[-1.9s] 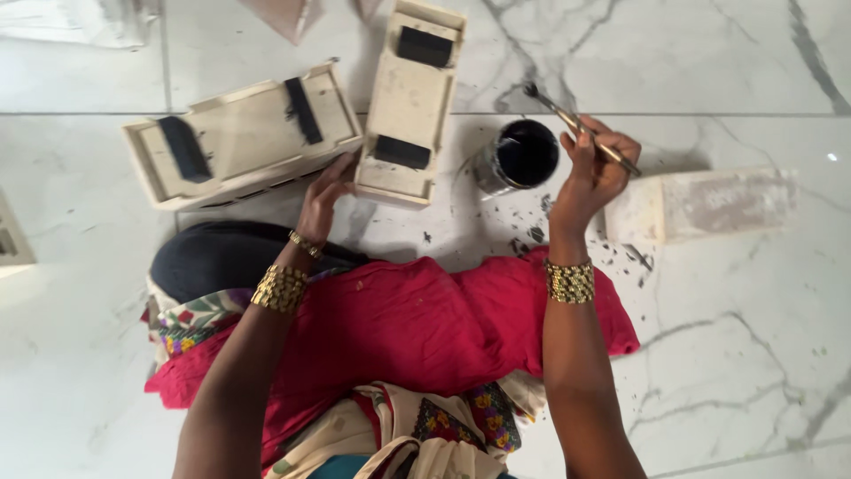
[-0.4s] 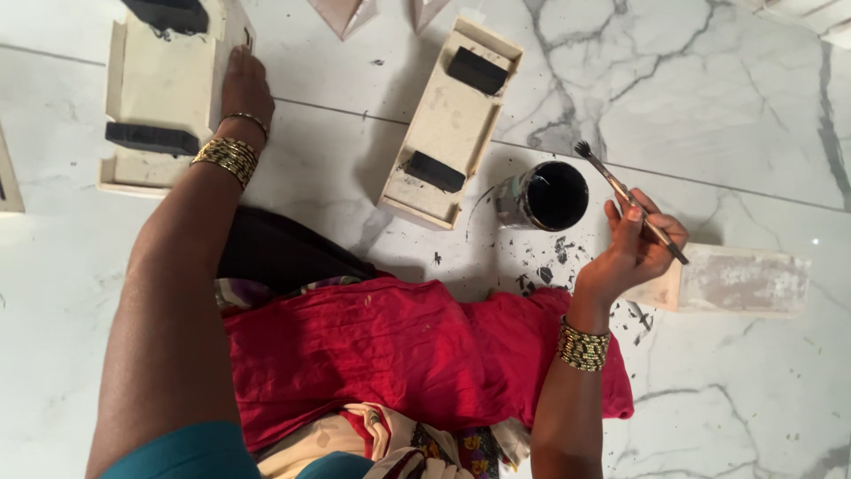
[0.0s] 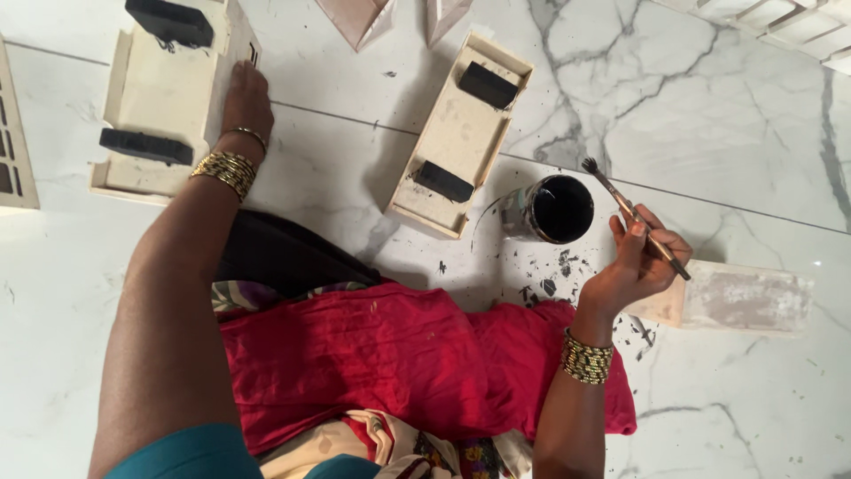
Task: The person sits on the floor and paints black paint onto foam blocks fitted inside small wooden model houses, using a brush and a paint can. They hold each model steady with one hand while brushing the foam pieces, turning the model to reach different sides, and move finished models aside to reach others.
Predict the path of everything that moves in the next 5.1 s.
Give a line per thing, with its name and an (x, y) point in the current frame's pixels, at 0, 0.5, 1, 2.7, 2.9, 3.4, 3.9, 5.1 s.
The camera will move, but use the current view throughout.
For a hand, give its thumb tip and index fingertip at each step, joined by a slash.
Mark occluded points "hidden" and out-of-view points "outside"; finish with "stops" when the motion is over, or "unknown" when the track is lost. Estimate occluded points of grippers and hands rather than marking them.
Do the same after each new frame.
cream wooden model with two black blocks: (170, 93) (167, 94) (271, 103) (75, 121) stops
cream wooden model with two black blocks: (461, 136) (461, 136) (461, 136) (461, 136) (461, 136) (434, 131) (405, 152) (425, 155)
thin paintbrush: (637, 218) (629, 213) (631, 227) (602, 214) (618, 224) (640, 232) (616, 231) (433, 240)
left hand: (266, 102)/(257, 71) (241, 83)/(222, 42) (317, 101)/(312, 94) (270, 57)/(205, 9) (409, 103)/(366, 67) (406, 106)/(403, 98) (374, 112)/(375, 107) (359, 146)/(377, 176)
right hand: (645, 226)/(658, 231) (633, 218)/(648, 227) (637, 231)/(649, 239) (610, 219)/(625, 224) (624, 230)/(638, 235) (646, 240)/(658, 245) (620, 235)/(633, 241) (434, 255)/(434, 263)

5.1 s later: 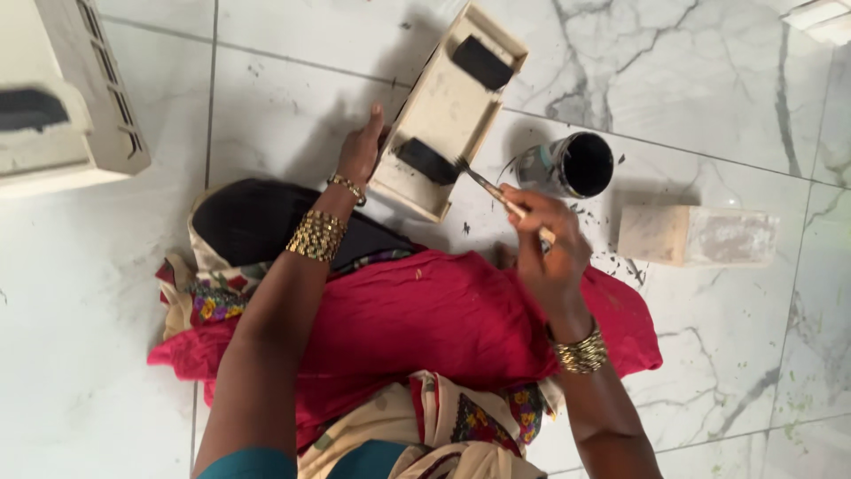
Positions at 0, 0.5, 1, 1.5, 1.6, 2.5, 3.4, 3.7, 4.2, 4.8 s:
thin paintbrush: (507, 201) (463, 239) (477, 233) (524, 170) (536, 176) (554, 74) (561, 89) (495, 104) (526, 92) (579, 115)
left hand: (377, 105)/(388, 137) (379, 101)/(385, 143) (377, 102)/(382, 148) (376, 106)/(393, 136) (378, 107)/(390, 137) (377, 107)/(377, 153) (377, 109)/(392, 139) (379, 110)/(390, 140) (378, 110)/(386, 145) (375, 108)/(391, 136)
right hand: (507, 215)/(512, 223) (455, 248)/(461, 257) (480, 248)/(481, 255) (518, 168)/(531, 164) (530, 175)/(544, 174) (544, 72)/(556, 73) (555, 91)/(565, 92) (497, 121)/(496, 122) (532, 99)/(533, 100) (580, 112)/(594, 115)

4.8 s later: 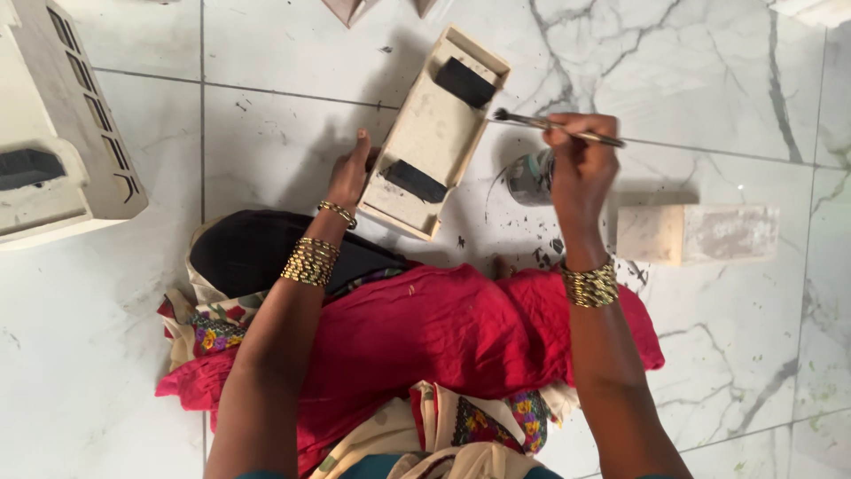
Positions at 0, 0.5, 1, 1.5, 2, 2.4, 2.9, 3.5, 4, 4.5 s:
cream wooden model with two black blocks: (435, 132) (431, 125) (432, 129) (409, 140) (358, 142) (352, 145) (360, 149) (364, 149) stops
thin paintbrush: (558, 128) (571, 208) (565, 208) (572, 227) (539, 175) (500, 194) (526, 195) (512, 233) (504, 232) (488, 225)
left hand: (361, 131)/(380, 155) (369, 179)/(359, 168) (428, 204)/(340, 174) (395, 211)/(309, 132) (244, 148)/(231, 120) (250, 154)/(232, 125) (248, 159)/(242, 132) (253, 158)/(251, 140) stops
right hand: (559, 125)/(573, 126) (573, 215)/(582, 215) (569, 213)/(572, 215) (575, 228)/(582, 228) (548, 182)/(560, 178) (506, 190)/(512, 191) (527, 200)/(536, 200) (511, 232)/(520, 231) (499, 232)/(508, 234) (488, 229)/(497, 228)

